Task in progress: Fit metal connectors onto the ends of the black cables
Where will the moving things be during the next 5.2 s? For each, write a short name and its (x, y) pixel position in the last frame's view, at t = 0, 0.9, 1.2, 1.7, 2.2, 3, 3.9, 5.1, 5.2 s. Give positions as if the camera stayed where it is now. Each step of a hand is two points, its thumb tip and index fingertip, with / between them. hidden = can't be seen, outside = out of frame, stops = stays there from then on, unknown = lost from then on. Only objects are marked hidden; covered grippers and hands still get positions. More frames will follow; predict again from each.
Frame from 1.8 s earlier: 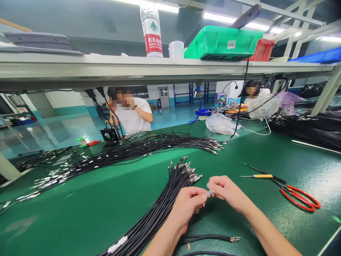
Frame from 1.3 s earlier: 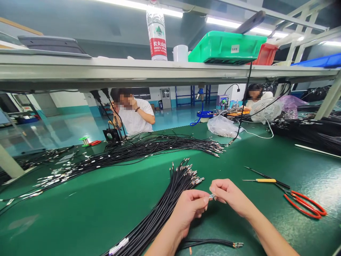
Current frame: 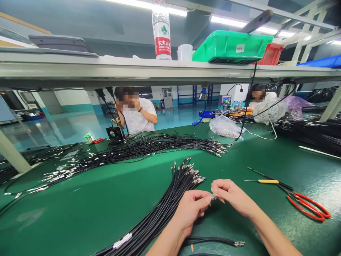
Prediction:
black cable with metal connector: (207, 200) (174, 249) (170, 251) (208, 224) stops
left hand: (215, 199)/(214, 203) (227, 254)/outside outside (206, 199)/(209, 190) (209, 194)/(213, 193) (208, 193)/(214, 197) (209, 194)/(211, 193) (213, 196)/(214, 199) (214, 196)/(214, 198)
right hand: (211, 189)/(221, 199) (211, 191)/(203, 181) (208, 190)/(201, 184) (211, 183)/(210, 180) (212, 184)/(217, 194) (213, 183)/(214, 189) (212, 185)/(219, 196) stops

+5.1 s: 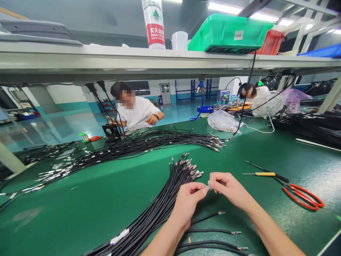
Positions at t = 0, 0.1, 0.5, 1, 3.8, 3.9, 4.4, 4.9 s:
black cable with metal connector: (199, 191) (199, 191) (200, 191) (199, 189) outside outside (135, 170) (140, 152)
left hand: (210, 190)/(210, 193) (210, 191)/(210, 192) (211, 191)/(210, 192) (208, 190)/(207, 185) outside outside unknown

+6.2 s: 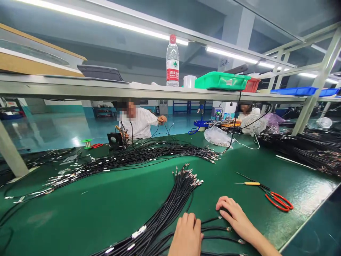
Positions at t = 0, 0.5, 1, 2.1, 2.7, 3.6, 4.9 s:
black cable with metal connector: (208, 221) (211, 236) (208, 228) (212, 206) stops
left hand: (198, 234)/(200, 226) (195, 239)/(202, 240) (197, 231)/(202, 228) (211, 195)/(208, 192) (211, 190)/(211, 194) (212, 190)/(213, 194) (213, 190)/(210, 192)
right hand: (220, 211)/(218, 213) (217, 212)/(221, 217) (221, 211)/(223, 217) (208, 182)/(211, 187) (209, 183)/(214, 192) (210, 184)/(217, 192) (210, 185)/(217, 194)

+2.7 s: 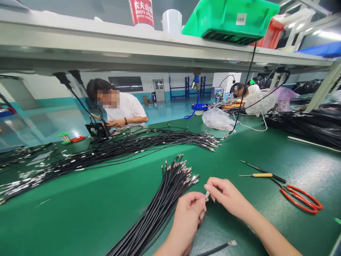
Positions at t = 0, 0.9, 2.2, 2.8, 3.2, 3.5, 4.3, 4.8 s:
right hand: (205, 186)/(212, 197) (206, 188)/(216, 199) (206, 190)/(216, 202) stops

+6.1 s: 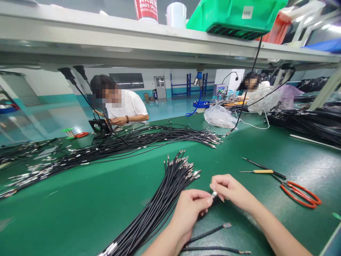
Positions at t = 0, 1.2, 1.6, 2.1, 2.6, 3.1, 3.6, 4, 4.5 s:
black cable with metal connector: (208, 200) (210, 234) (206, 233) stops
left hand: (215, 202)/(216, 203) (203, 201)/(212, 203) (195, 186)/(203, 184) (201, 186)/(205, 183) (205, 186)/(204, 183) (204, 186)/(204, 186) (203, 185)/(203, 188) (202, 185)/(203, 190) (199, 182)/(202, 190)
right hand: (209, 183)/(220, 195) (198, 180)/(198, 182) (200, 176)/(201, 179) (202, 176)/(209, 185) stops

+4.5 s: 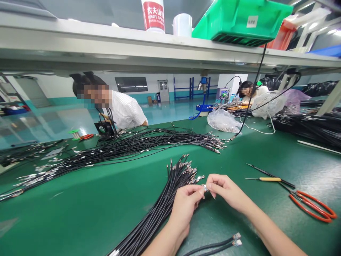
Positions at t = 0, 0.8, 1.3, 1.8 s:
black cable with metal connector: (199, 191) (207, 213) stops
black cable with metal connector: hidden (198, 189) (204, 186) (205, 190)
left hand: (204, 189)/(207, 197) (187, 190)/(193, 185) (204, 190)/(210, 187) (214, 190)/(216, 191)
right hand: (207, 184)/(212, 192) (215, 194)/(219, 205) (210, 177)/(214, 188) (213, 183)/(219, 194)

